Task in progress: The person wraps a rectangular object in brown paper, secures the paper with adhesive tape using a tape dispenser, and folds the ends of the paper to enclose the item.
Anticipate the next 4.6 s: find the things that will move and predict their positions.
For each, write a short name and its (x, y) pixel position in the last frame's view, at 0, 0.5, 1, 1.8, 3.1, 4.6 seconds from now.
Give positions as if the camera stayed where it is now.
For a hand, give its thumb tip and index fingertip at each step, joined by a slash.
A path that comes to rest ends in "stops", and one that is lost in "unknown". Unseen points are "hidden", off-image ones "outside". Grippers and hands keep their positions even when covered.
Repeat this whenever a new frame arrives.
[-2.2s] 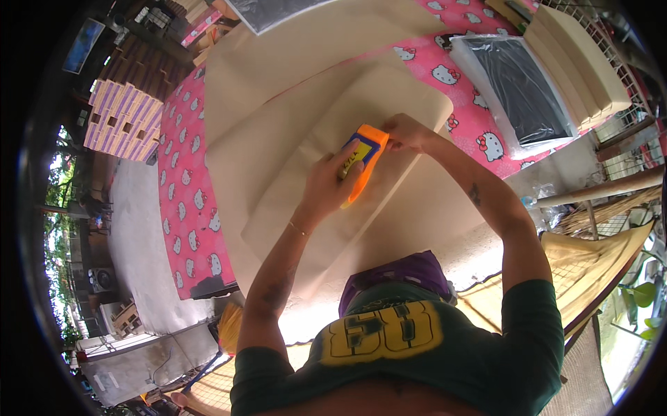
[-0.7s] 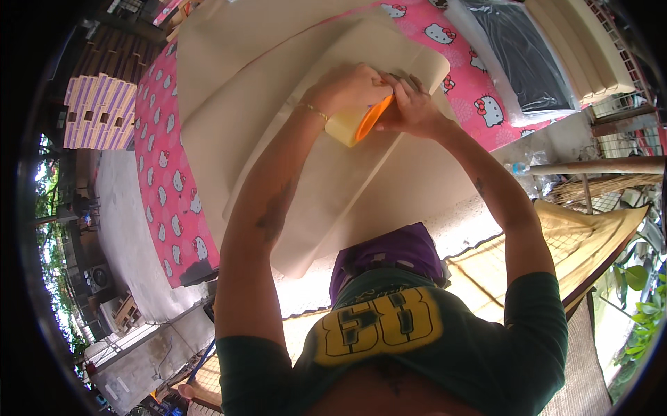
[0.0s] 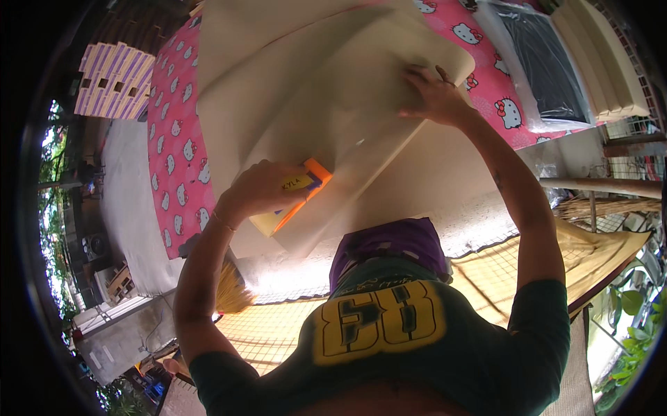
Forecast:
orange and blue tape dispenser: (293, 196) (274, 219) (239, 237) (293, 183) (283, 190) (189, 179)
brown paper-wrapped package: (349, 130) (346, 128) (355, 123) (357, 111) (353, 117) (349, 123)
left hand: (310, 193)/(307, 174) (292, 215)/(290, 196) (256, 241)/(251, 225) (280, 199)/(275, 170) (266, 201)/(269, 175) (201, 182)/(186, 169)
right hand: (402, 110)/(405, 73) (315, 180)/(310, 155) (311, 192)/(310, 148) (389, 150)/(419, 132) (374, 153)/(420, 135) (383, 148)/(422, 134)

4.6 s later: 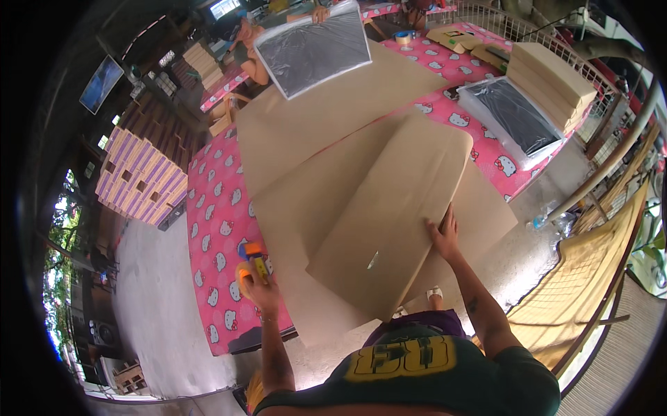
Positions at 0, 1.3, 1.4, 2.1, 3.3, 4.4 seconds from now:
orange and blue tape dispenser: (253, 268) (244, 286) stops
brown paper-wrapped package: (396, 210) (406, 189) (409, 190) (410, 198) (401, 194) (408, 188)
left hand: (265, 273)/(251, 259) (385, 229)/(369, 217) (390, 231)/(370, 215) (401, 301)/(380, 267) (425, 303)/(419, 278) (375, 232)/(372, 234)
right hand: (428, 222)/(452, 205) (435, 192)/(443, 173) (438, 195)/(446, 175) (460, 271)/(479, 246) (439, 246)/(423, 244) (465, 200)/(467, 205)

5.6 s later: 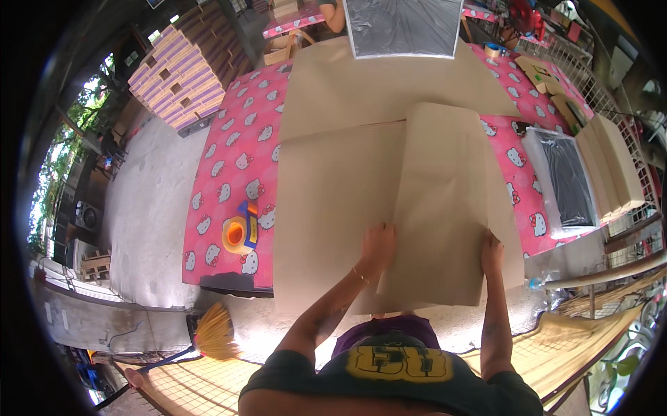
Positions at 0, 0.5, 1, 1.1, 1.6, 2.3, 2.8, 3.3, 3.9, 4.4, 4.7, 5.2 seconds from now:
left hand: (393, 229)/(389, 231) (396, 217)/(392, 220) (402, 137)/(399, 140) (405, 136)/(402, 139) (397, 219)/(394, 219) (394, 216)/(389, 218) (399, 147)/(395, 150) (401, 185)/(395, 178) (398, 262)/(393, 236) (396, 240)/(400, 238) (393, 241)/(398, 241) (386, 256)/(391, 241)
right hand: (487, 231)/(489, 225) (486, 227)/(486, 229) (480, 151)/(480, 157) (482, 150)/(482, 155) (485, 216)/(486, 214) (485, 227)/(485, 226) (478, 158)/(477, 163) (478, 194)/(480, 187) (466, 293)/(483, 280) (373, 298)/(392, 275) (399, 281)/(409, 271) (436, 268)/(440, 257)

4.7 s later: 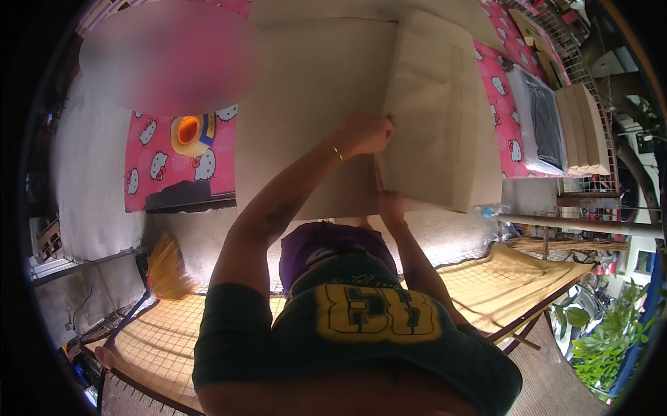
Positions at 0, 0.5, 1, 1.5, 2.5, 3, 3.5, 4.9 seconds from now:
left hand: (386, 133)/(388, 134) (376, 149)/(382, 133) (397, 178)/(406, 164) (378, 172)/(380, 159) (388, 180)/(387, 167) (393, 191)/(393, 177) (388, 178)/(385, 156) (419, 206)/(418, 211)
right hand: (377, 183)/(387, 174) (416, 173)/(420, 163) (419, 178)/(423, 166) (413, 175)/(421, 164) (410, 174)/(422, 160) (404, 175)/(412, 162) (412, 179)/(417, 167) (411, 179)/(417, 163)

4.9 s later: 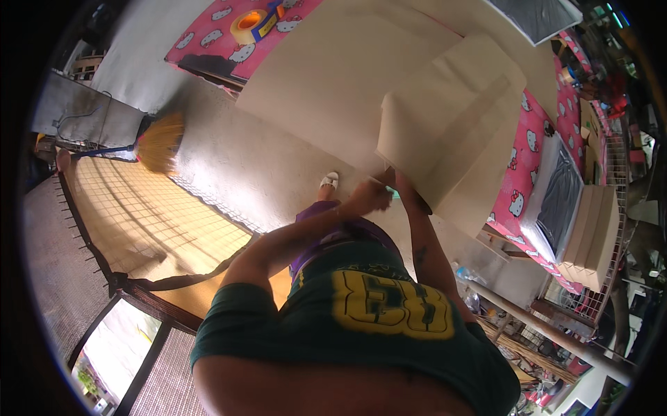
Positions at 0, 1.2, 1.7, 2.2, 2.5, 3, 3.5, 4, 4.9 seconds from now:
brown paper-wrapped package: (450, 120) (458, 113) (452, 111) (453, 114) (453, 117) (458, 118) (456, 112) stops
left hand: (391, 191)/(389, 198) (393, 94)/(387, 111) (388, 92)/(384, 108) (389, 146)/(389, 160) (396, 220)/(391, 224) (421, 233)/(429, 210) (408, 183)/(413, 173) (432, 192)/(433, 173) (425, 173)/(429, 165)
right hand: (399, 166)/(412, 156) (403, 152)/(412, 148) (399, 148)/(407, 142) (401, 148)/(409, 141) (401, 157)/(405, 150) (471, 205)/(475, 184) (445, 187)/(457, 156) (436, 178)/(457, 154) (426, 179)/(469, 178)

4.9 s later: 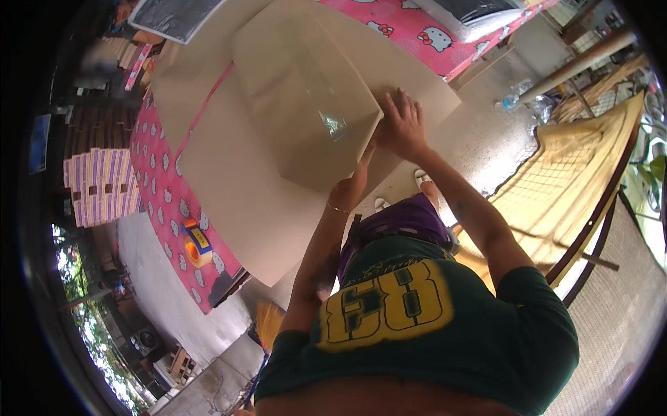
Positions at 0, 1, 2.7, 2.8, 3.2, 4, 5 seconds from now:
brown paper-wrapped package: (304, 92) (303, 100) (294, 102) (297, 100) (295, 92) (303, 88) (290, 90)
left hand: (362, 149)/(355, 142) (359, 159)/(355, 154) (302, 169)/(318, 167) (311, 175)/(326, 173) (278, 126)/(285, 120) (281, 61)/(258, 54) (321, 168)/(298, 132)
right hand: (373, 143)/(385, 95) (379, 162)/(371, 172) (295, 145)/(281, 129) (295, 146)/(281, 129) (295, 106)/(285, 93) (280, 64)/(267, 49) (334, 150)/(310, 117)

